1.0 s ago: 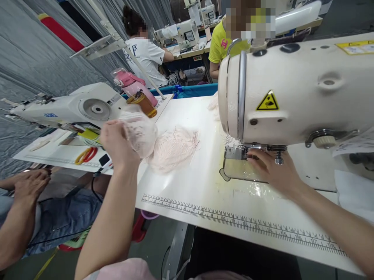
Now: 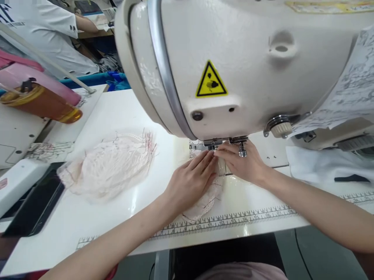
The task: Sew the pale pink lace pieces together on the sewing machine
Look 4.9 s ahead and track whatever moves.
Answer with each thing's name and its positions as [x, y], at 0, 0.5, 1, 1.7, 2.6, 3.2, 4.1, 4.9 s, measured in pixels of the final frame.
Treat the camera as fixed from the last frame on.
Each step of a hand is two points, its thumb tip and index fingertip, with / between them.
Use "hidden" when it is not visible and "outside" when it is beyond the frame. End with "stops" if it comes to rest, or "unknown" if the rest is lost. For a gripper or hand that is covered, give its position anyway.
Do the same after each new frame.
pale pink lace piece: [205, 191] [204, 182] [204, 181] [204, 181] [201, 167] [203, 164] stops
left hand: [214, 174]/[218, 159] [213, 167]/[215, 153] [213, 166]/[213, 152] [212, 167]/[214, 155] [194, 183]/[197, 183] [206, 173]/[209, 176] [206, 178]/[212, 169] [210, 176]/[213, 168]
right hand: [227, 152]/[215, 155] [222, 154]/[214, 149] [219, 151]/[210, 149] [230, 150]/[218, 154] [222, 164]/[216, 169] [221, 172]/[215, 170] [218, 169]/[212, 171] [219, 161]/[217, 165]

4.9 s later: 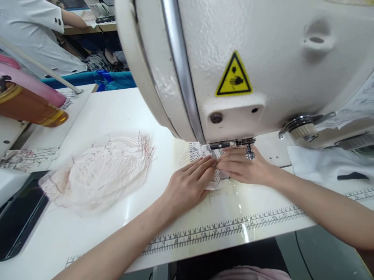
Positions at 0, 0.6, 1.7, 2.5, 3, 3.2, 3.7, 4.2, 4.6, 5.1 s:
pale pink lace piece: [207, 165] [204, 161] [204, 157] [199, 152] [196, 150] stops
left hand: [214, 179]/[216, 171] [197, 172]/[206, 172] [207, 172]/[215, 156] [210, 169]/[214, 164] [201, 168]/[208, 163] [199, 167]/[211, 158] [203, 168]/[211, 156] [205, 169]/[211, 154] [209, 169]/[213, 153] [211, 171]/[218, 157]
right hand: [223, 164]/[221, 167] [219, 165]/[213, 171] [224, 158]/[219, 161] [223, 155]/[215, 157] [217, 163]/[209, 168] [217, 164]/[211, 170] [217, 165]/[211, 172] [221, 162]/[215, 168] [225, 157]/[221, 159] [226, 152]/[220, 161]

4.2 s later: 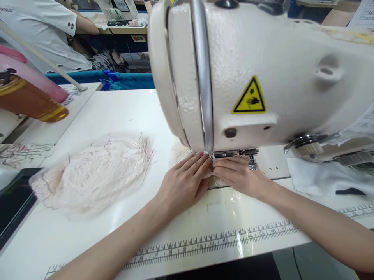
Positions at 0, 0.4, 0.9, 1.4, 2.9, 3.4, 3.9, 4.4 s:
pale pink lace piece: [194, 157] [196, 157] [197, 157] [195, 154] [192, 151] [191, 148] [188, 151] [186, 150]
right hand: [221, 170]/[215, 176] [226, 165]/[222, 167] [228, 160]/[221, 169] [221, 169]/[210, 170] [223, 162]/[215, 163] [222, 157]/[214, 160] [217, 173]/[212, 163] [216, 170]/[213, 157]

